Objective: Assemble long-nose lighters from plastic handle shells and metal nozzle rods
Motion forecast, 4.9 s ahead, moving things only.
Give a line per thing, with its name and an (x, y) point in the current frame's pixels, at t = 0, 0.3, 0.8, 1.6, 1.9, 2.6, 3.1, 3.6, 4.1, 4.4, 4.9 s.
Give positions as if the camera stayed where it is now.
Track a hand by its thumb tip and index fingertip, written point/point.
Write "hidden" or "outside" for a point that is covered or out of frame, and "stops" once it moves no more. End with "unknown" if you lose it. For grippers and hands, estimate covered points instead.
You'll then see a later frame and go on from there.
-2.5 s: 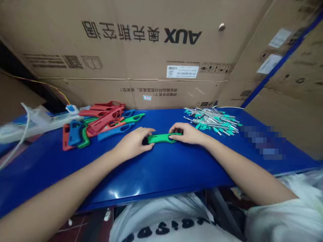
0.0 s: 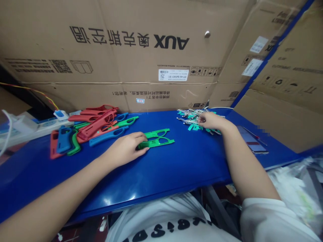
metal nozzle rod with wires and teal tip: hidden (199, 112) (175, 119) (170, 129) (168, 131) (171, 142) (171, 143) (171, 143) (171, 144) (171, 144) (167, 145)
left hand: (148, 148)/(147, 144) (147, 147)/(147, 145) (143, 147)/(145, 144) (151, 145)/(154, 132) (147, 137)/(148, 127) (147, 144)/(152, 142) stops
right hand: (202, 125)/(200, 125) (200, 114)/(200, 113) (177, 122)/(175, 122) (172, 131)/(170, 129) (171, 133)/(168, 132) (173, 143)/(174, 144) (173, 143)/(174, 146) (173, 142)/(175, 146) (174, 142)/(177, 145) (172, 146)/(171, 142) (164, 147)/(165, 145)

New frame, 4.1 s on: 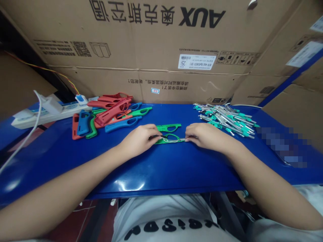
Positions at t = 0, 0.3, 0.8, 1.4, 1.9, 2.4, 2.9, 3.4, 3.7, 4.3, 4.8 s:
green handle shell half: (167, 140) (166, 140) (163, 140) (164, 140) (163, 140) (164, 140) (164, 141) (162, 143) stops
metal nozzle rod with wires and teal tip: (185, 140) (184, 140) (180, 140) (180, 139) (179, 139) (178, 139) (177, 140) stops
left hand: (161, 137)/(163, 138) (161, 136)/(163, 137) (161, 136)/(163, 136) (161, 138)/(163, 138) (162, 138)/(163, 138) (161, 140)/(161, 142) (158, 147)/(163, 138) (164, 148)/(169, 138) (166, 149)/(172, 141) (166, 149)/(168, 144) (165, 148)/(168, 145)
right hand: (188, 138)/(191, 142) (185, 142)/(185, 137) (177, 142)/(177, 140) (176, 141)/(179, 138) (176, 140)/(178, 139) (176, 140)/(177, 139) (176, 140)/(177, 138) (178, 144)/(178, 142) (180, 145)/(177, 143) (178, 150)/(175, 148) (176, 143)/(177, 141)

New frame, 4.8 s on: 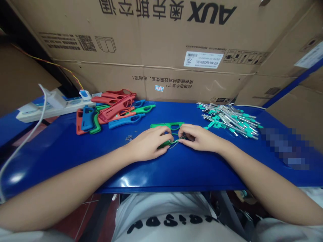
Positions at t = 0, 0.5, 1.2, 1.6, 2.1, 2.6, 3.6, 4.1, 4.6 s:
green handle shell half: (167, 142) (169, 140) stops
right hand: (180, 141)/(180, 140) (181, 136)/(182, 138) (182, 135)/(183, 137) (184, 142)/(182, 144) (182, 144)/(176, 140) (181, 133)/(183, 133) (182, 136)/(182, 138) (182, 136)/(181, 136) (184, 137)/(183, 139)

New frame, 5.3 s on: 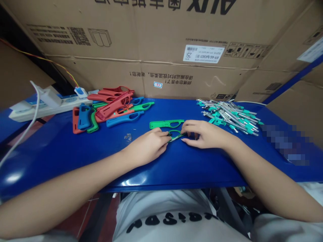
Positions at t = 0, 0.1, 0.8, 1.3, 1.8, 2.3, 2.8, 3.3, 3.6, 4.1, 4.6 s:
metal nozzle rod with wires and teal tip: (183, 135) (183, 135) (182, 136) (182, 137) (185, 137) (196, 136) (196, 137) (193, 139) stops
small teal plastic trigger: hidden hidden hidden hidden hidden hidden (203, 118) (188, 127) (190, 131) (186, 131) (186, 131)
right hand: (185, 140)/(182, 138) (184, 141)/(182, 138) (183, 145)/(177, 139) (183, 146)/(176, 141) (182, 147)/(175, 141) (212, 116)/(209, 116) (202, 119)/(202, 119) (184, 131)/(183, 127) (191, 129)/(186, 130) (189, 135)/(191, 133) (191, 134)/(192, 135)

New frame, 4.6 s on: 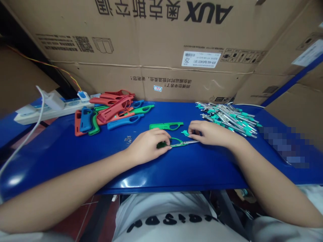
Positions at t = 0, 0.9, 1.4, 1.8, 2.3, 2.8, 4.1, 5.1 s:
metal nozzle rod with wires and teal tip: (191, 142) (181, 142) (179, 143) (180, 143) hidden hidden hidden hidden
small teal plastic trigger: (185, 133) (175, 139) (172, 139) (173, 139) (173, 140) (173, 140) (170, 142) (169, 142)
left hand: (170, 147)/(169, 148) (169, 146)/(169, 140) (169, 146)/(168, 141) (169, 147)/(168, 141) (169, 147)/(168, 141) (170, 148)/(168, 141) (169, 148)/(167, 141) (168, 149)/(166, 142)
right hand: (190, 136)/(191, 137) (181, 141)/(181, 143) (178, 140)/(177, 142) (179, 140)/(180, 143) (181, 141)/(181, 144) (188, 142)/(179, 144) (182, 143)/(175, 145) (180, 144)/(175, 146)

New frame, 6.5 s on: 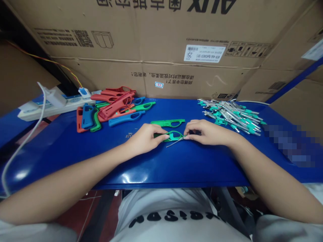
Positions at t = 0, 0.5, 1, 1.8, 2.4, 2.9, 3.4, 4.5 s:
metal nozzle rod with wires and teal tip: (186, 137) (188, 137) (189, 135) (187, 135) (185, 135) (186, 136) (189, 134) (197, 132)
left hand: (170, 136)/(171, 138) (167, 134)/(170, 135) (166, 138)/(172, 133) (166, 138)/(171, 135) (166, 138)/(171, 135) (167, 139)/(172, 136) (168, 139)/(179, 134) (168, 143)/(181, 139)
right hand: (186, 137)/(185, 139) (188, 136)/(188, 140) (189, 135)/(190, 134) (185, 137)/(187, 139) (184, 134)/(186, 137) (187, 136)/(188, 140) (184, 137)/(182, 139) (226, 116)/(226, 114)

